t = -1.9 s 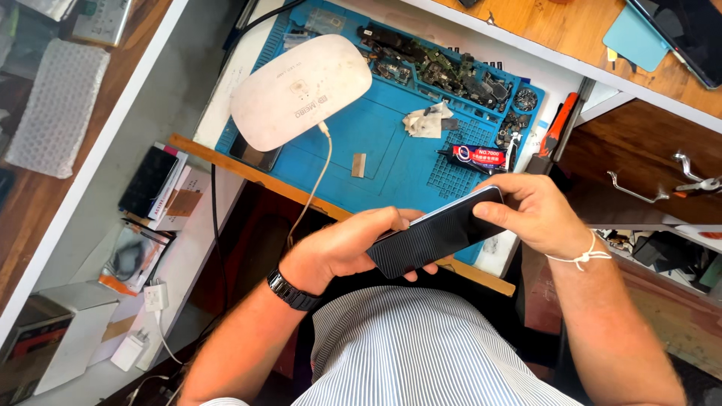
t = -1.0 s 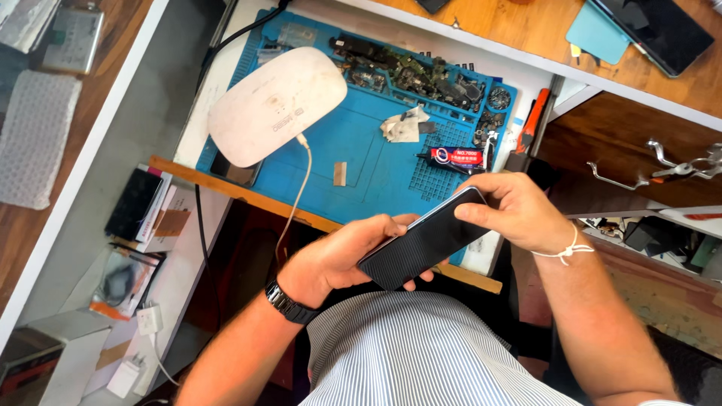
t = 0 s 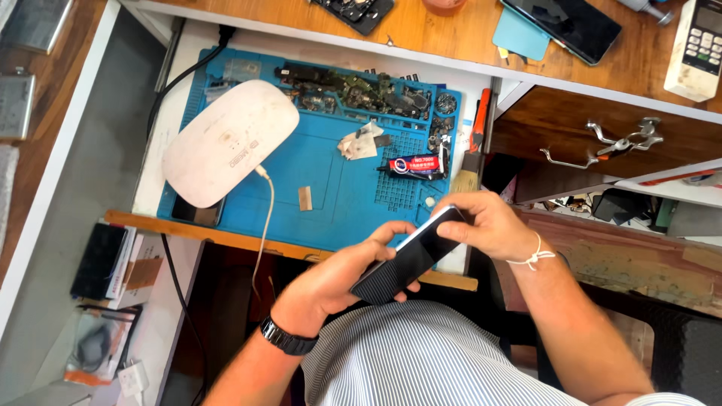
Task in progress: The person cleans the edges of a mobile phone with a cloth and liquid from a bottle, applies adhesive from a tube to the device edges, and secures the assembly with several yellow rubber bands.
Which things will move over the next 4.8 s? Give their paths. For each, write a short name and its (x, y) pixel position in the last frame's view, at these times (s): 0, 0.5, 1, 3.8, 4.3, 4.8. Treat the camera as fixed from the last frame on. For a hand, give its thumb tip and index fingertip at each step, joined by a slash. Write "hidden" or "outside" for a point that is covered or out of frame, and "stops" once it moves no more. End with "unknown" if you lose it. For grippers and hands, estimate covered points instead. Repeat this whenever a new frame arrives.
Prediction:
black Xiaomi smartphone: (408, 256) (403, 245) (401, 243) (360, 247) (363, 248) (344, 247)
left hand: (392, 252)/(418, 234) (384, 236)/(411, 218) (383, 236)/(410, 218) (355, 223)/(370, 216) (359, 224)/(375, 215) (337, 224)/(350, 212)
right hand: (444, 231)/(435, 224) (436, 213)/(430, 208) (434, 212)/(428, 208) unknown

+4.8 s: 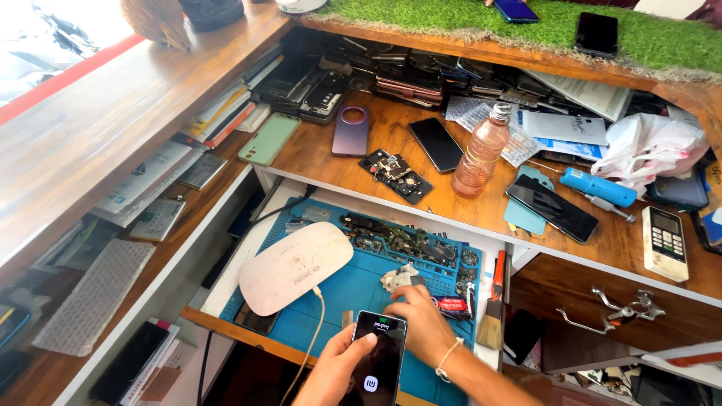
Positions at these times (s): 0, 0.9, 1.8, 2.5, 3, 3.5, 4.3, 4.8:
black Xiaomi smartphone: (373, 363) (382, 348) (425, 347) (400, 367) (412, 386) (372, 348) (360, 343) (381, 335)
yellow rubber band: hidden (431, 311) (442, 316) (423, 328) (419, 325) (367, 294) (356, 297) (384, 288)
left hand: (371, 339)/(381, 332) (381, 312)/(396, 311) (421, 363)/(415, 348) (406, 337)/(415, 334) (408, 327)/(433, 328) (358, 302)/(385, 315) (354, 337)/(367, 324) (377, 337)/(392, 326)
right hand: (390, 329)/(387, 317) (470, 293)/(453, 294) (524, 305)/(432, 296) (445, 354)/(449, 346) (441, 342)/(445, 330) (591, 367)/(601, 283) (397, 319)/(398, 313) (409, 321)/(404, 305)

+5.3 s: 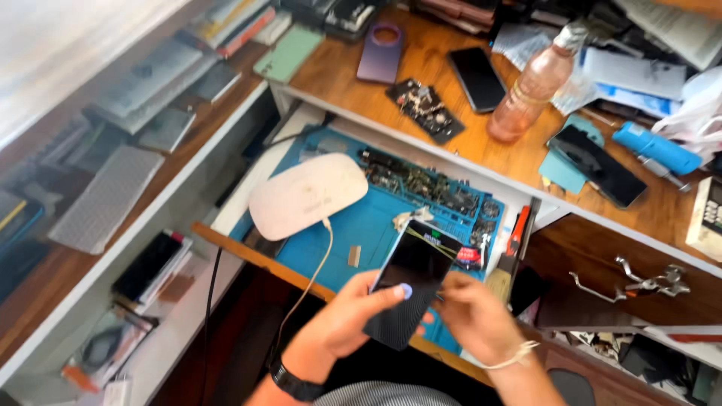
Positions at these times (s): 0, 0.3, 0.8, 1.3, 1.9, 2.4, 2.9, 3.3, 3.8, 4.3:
black Xiaomi smartphone: (408, 285) (425, 289) (437, 298) (420, 298) (437, 305) (448, 305) (452, 317) stops
yellow rubber band: (430, 240) (453, 270) (464, 281) (451, 288) (448, 248) (473, 283) (501, 322) stops
yellow rubber band: hidden (489, 245) (442, 310) (423, 304) (435, 288) (456, 306) (463, 318) stops
left hand: (403, 290)/(421, 292) (409, 312)/(418, 303) (413, 318)/(426, 299) (398, 314)/(408, 306) (421, 300)/(448, 294) (430, 317)/(427, 293) (422, 305)/(413, 281) (422, 303)/(425, 279) (422, 303)/(411, 281) (424, 300)/(419, 279)
right hand: (457, 290)/(444, 288) (577, 322)/(524, 233) (567, 286)/(504, 275) (437, 369)/(432, 328) (463, 307)/(469, 305) (470, 313)/(464, 290) (480, 311)/(482, 289) (478, 309)/(479, 288) (479, 309)/(478, 290) (476, 304)/(475, 286)

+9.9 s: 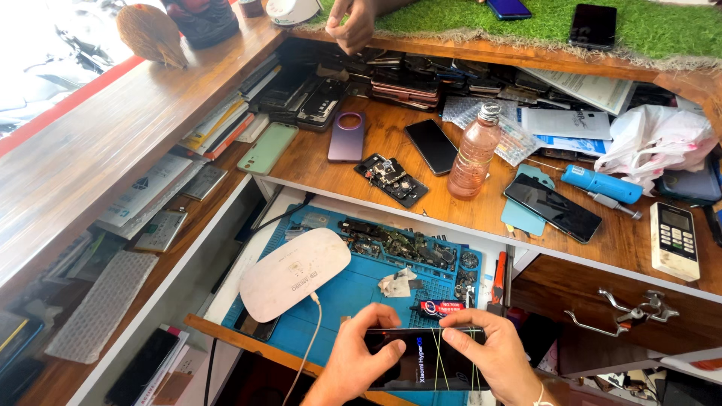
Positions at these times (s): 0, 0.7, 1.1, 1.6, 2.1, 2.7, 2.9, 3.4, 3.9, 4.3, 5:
black Xiaomi smartphone: (428, 359) (423, 356) (382, 310) (347, 314) (346, 326) (360, 324) (350, 318) (368, 314) (392, 324) (380, 296) (397, 303)
yellow rubber band: (475, 363) (469, 359) (393, 355) (361, 356) (359, 368) hidden hidden hidden hidden (394, 348) (406, 341)
yellow rubber band: (439, 360) (436, 357) (386, 323) (353, 327) (353, 339) (381, 357) hidden hidden hidden (388, 312) (398, 306)
green rubber band: hidden hidden hidden (380, 282) (383, 277) (388, 271) (396, 278) (420, 299) (448, 325) (391, 303) (404, 307)
left hand: (401, 346)/(394, 329) (391, 332)/(378, 312) (354, 291)/(393, 281) (310, 296)/(357, 281) (343, 312)/(366, 306) (368, 324)/(372, 294) (376, 317)/(376, 293) (378, 321)/(381, 301) (387, 333)/(387, 310) (375, 280)/(389, 274) (383, 279)/(415, 280)
right hand: (447, 335)/(443, 328) (447, 333)/(442, 324) (417, 327)/(416, 313) (408, 305)/(402, 295) (389, 318)/(387, 308) (395, 270)/(386, 259) (389, 314)/(380, 297) (417, 340)/(407, 338) (476, 371)/(438, 290) (406, 392)/(415, 384) (413, 347)/(423, 339)

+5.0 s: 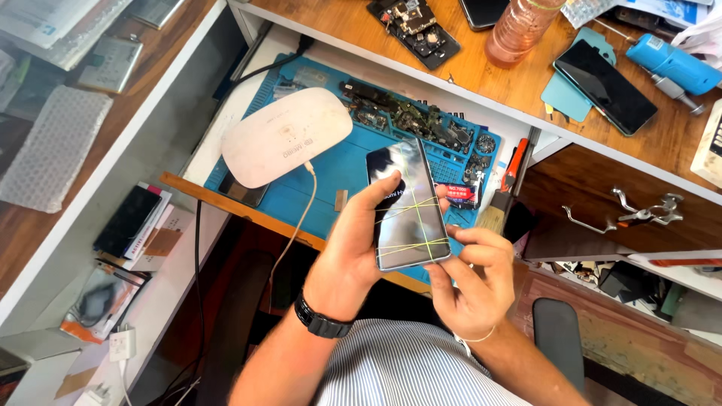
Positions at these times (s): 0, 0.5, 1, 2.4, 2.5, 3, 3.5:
black Xiaomi smartphone: (406, 204) (427, 224) (442, 231) (452, 239) (456, 244) (458, 259) (416, 196)
yellow rubber band: (412, 247) (420, 270) (421, 285) (446, 303) (448, 305) (446, 321) (417, 254)
yellow rubber band: (407, 208) (426, 229) (435, 239) (454, 259) (460, 267) (456, 281) (418, 213)
green rubber band: (416, 211) (432, 224) (442, 231) (464, 240) (472, 243) (481, 260) (432, 197)
left hand: (392, 174)/(432, 179) (423, 193)/(461, 207) (435, 198)/(475, 199) (449, 206)/(484, 214) (459, 221)/(484, 220) (416, 204)/(482, 238) (370, 152)/(437, 169)
right hand: (422, 256)/(437, 249) (421, 276)/(445, 262) (417, 291)/(446, 275) (581, 242)/(520, 219) (607, 179)/(530, 175) (547, 138)/(496, 183) (444, 273)/(454, 216)

